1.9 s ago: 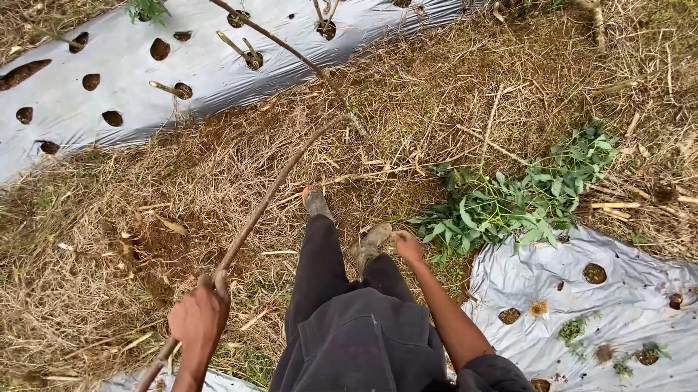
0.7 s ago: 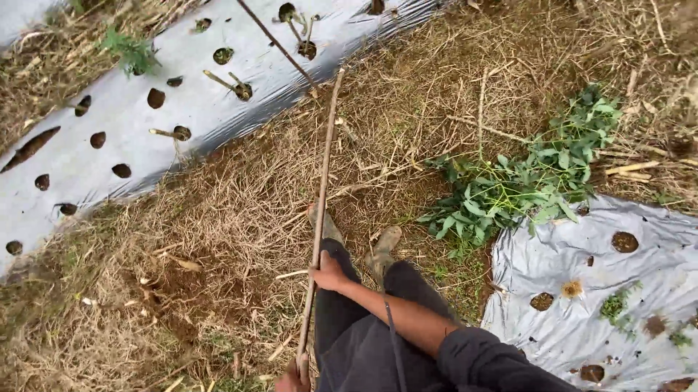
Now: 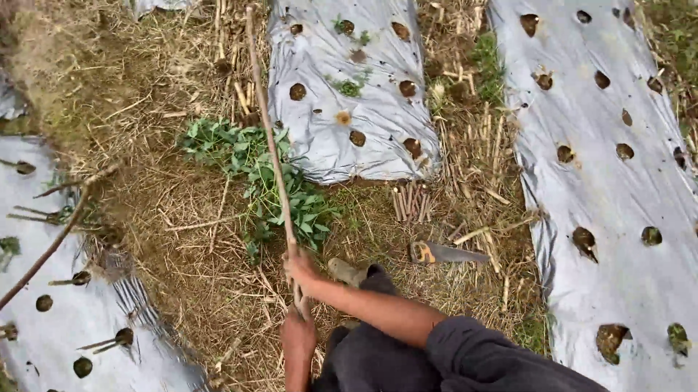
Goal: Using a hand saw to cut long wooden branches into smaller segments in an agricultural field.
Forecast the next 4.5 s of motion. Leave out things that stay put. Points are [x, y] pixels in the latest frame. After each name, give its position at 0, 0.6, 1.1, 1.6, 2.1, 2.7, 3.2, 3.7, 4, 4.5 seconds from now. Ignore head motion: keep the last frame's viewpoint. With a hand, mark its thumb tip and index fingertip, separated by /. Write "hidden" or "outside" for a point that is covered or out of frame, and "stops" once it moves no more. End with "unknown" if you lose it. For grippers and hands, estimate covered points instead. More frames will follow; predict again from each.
long wooden cassava stem: [281, 191] [493, 303] [597, 359] [641, 381] [683, 365] [613, 370] outside [575, 298] [571, 316] outside
leafy cassava stem top: hidden hidden hidden hidden [350, 142] [435, 74] [622, 49] [594, 49] [578, 46] [625, 52]
left hand: [305, 304]/[311, 318] [328, 380]/outside outside outside outside [629, 223]/[611, 186] [622, 212]/[616, 190] [569, 221]/[562, 216] [563, 255]/[556, 223] [579, 286]/[585, 263]
right hand: [293, 246]/[285, 258] [570, 262]/[561, 256] [681, 327]/[671, 324] [692, 354]/[660, 341] outside outside outside [575, 288]/[569, 274] [555, 298]/[546, 294] [565, 318]/[554, 321]

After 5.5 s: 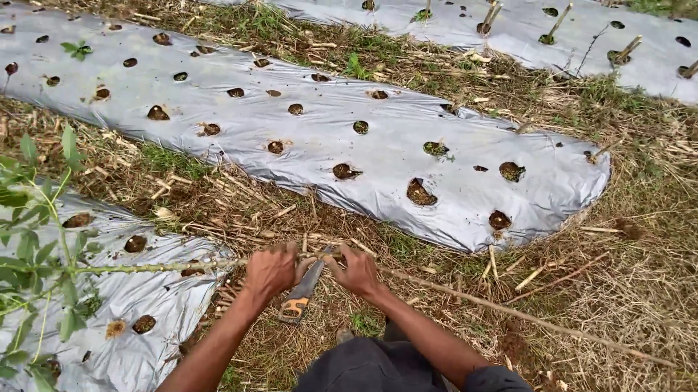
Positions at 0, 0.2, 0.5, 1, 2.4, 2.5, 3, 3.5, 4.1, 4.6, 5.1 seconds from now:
long wooden cassava stem: [491, 306] [447, 288] [385, 262] [354, 236] [397, 341] [393, 339] [378, 304] [352, 295] [380, 308] [379, 308] [367, 313]
hand saw with orange and black handle: [305, 285] [305, 285] [305, 285] [305, 285] [305, 285] [305, 285] [305, 285] [306, 290] [305, 300] [305, 314] [271, 347]
leafy cassava stem top: [65, 269] [64, 335] outside outside hidden hidden hidden hidden hidden hidden hidden
left hand: [309, 259]/[289, 251] [314, 260]/[292, 260] [299, 260]/[291, 276] outside [305, 320]/[308, 318] [303, 316]/[306, 314] [294, 306]/[291, 305] [291, 318]/[289, 315] [299, 333]/[297, 330] [308, 335]/[306, 334] [274, 354]/[277, 358]
right hand: [325, 257]/[333, 257] [329, 256]/[335, 257] [342, 239]/[349, 241] [344, 233]/[347, 238] [330, 324]/[337, 317] [330, 325]/[338, 317] [336, 287]/[344, 288] [330, 290]/[337, 294] [336, 296]/[338, 293] [337, 295]/[346, 295] [340, 285]/[353, 284]

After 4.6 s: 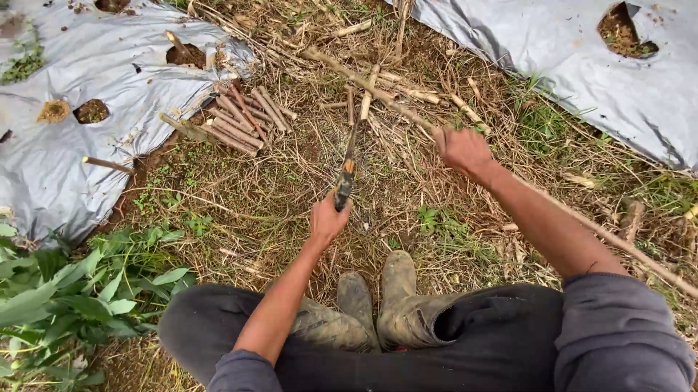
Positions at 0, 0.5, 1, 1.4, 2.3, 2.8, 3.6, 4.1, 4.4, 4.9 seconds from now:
long wooden cassava stem: [521, 183] [488, 187] [458, 191] [484, 218] [466, 237] [560, 281] [602, 308] [544, 226] [482, 213] [457, 201]
hand saw with orange and black handle: [350, 158] [260, 118] [158, 151] [332, 172] [359, 232] [373, 234] [362, 250] [361, 231] [345, 228] [328, 206]
left hand: [343, 204]/[339, 203] [268, 169]/[272, 182] [216, 213]/[210, 206] [329, 253]/[320, 253] [354, 284]/[345, 299] [353, 287]/[339, 285] [344, 298]/[333, 308] [346, 276]/[339, 285] [338, 276]/[333, 272] [337, 269]/[333, 271]
right hand: [431, 133]/[445, 146] [487, 59]/[512, 79] [409, 162]/[424, 178] [405, 181]/[417, 196] [397, 212]/[402, 214] [428, 229]/[428, 217] [603, 304]/[583, 293] [614, 228]/[599, 222] [477, 203]/[489, 191] [373, 220]/[377, 201]

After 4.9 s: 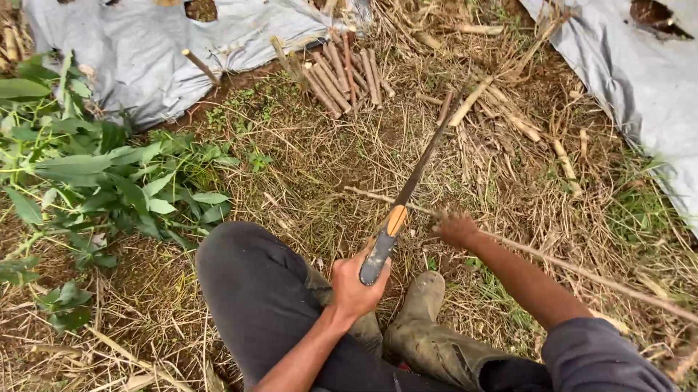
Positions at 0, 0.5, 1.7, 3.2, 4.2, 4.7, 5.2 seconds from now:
long wooden cassava stem: [523, 249] [551, 231] [558, 254] [511, 242] [523, 242] [518, 257] [523, 241]
hand saw with orange and black handle: [405, 198] [450, 185] [426, 238] [423, 213] [417, 220] [403, 227] [401, 230]
left hand: [388, 265]/[382, 265] [420, 276]/[410, 283] [403, 313]/[390, 327] [398, 266]/[390, 275] [392, 290]/[385, 300] [381, 295]/[369, 308] [378, 299]/[364, 311]
right hand: [426, 230]/[436, 212] [479, 192]/[490, 208] [452, 208]/[469, 221] [434, 213]/[452, 226] [442, 209]/[453, 219] [426, 212]/[441, 231] [437, 200]/[446, 215]

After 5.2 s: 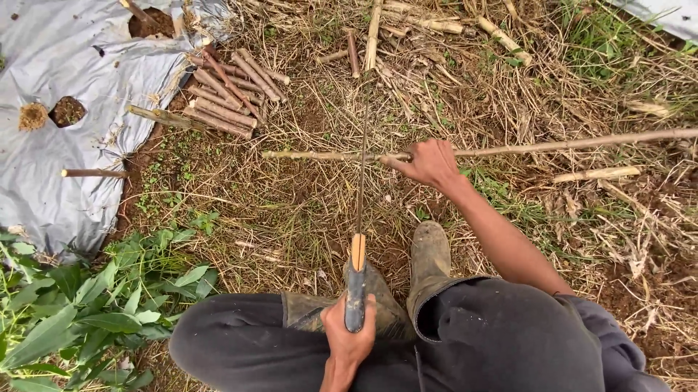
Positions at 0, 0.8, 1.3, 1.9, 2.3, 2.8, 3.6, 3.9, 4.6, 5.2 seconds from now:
long wooden cassava stem: [491, 151] [501, 157] [499, 151] [492, 162] [495, 160] [500, 159] [508, 165] [507, 161] [489, 153] [475, 145]
hand saw with orange and black handle: [360, 218] [355, 222] [352, 224] [340, 210] [360, 154] [357, 166] [358, 184] [362, 187] [363, 184] [353, 190]
left hand: [373, 298]/[365, 317] [364, 285]/[359, 296] [354, 315]/[350, 326] [351, 299]/[347, 316] [364, 229]/[362, 239] [366, 235]/[365, 246] [366, 242]/[365, 248] [367, 244]/[365, 251] [367, 248]/[363, 259] [362, 239]/[360, 249]

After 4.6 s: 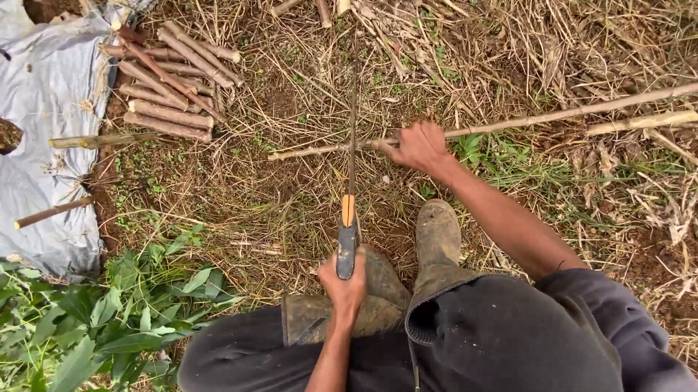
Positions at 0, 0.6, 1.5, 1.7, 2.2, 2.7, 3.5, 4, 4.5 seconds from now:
long wooden cassava stem: [502, 125] [481, 117] [386, 189] stops
hand saw with orange and black handle: [351, 180] [341, 190] [310, 193] [323, 175] [333, 168] stops
short thin greenish stem cutting: [311, 151] [308, 152] [370, 63] [298, 44] [175, 112] [168, 126] [122, 134] [134, 132] [134, 132]
bunch of short brown stem cuttings: [177, 79] [177, 79] [177, 79] [177, 79] [177, 79] [176, 85] [156, 86] [173, 97] [170, 95]
left hand: [364, 253]/[361, 268] [358, 248]/[356, 260] [340, 246]/[340, 251] [358, 242]/[357, 252] [382, 251]/[371, 236] [379, 250]/[367, 237] stops
right hand: [377, 142]/[408, 152] [377, 140]/[404, 147] [372, 122]/[367, 120] [312, 99]/[304, 96] [177, 124]/[183, 117] [223, 87]/[215, 44] [159, 137]/[149, 122] [176, 82]/[175, 78] [159, 50]/[147, 48]

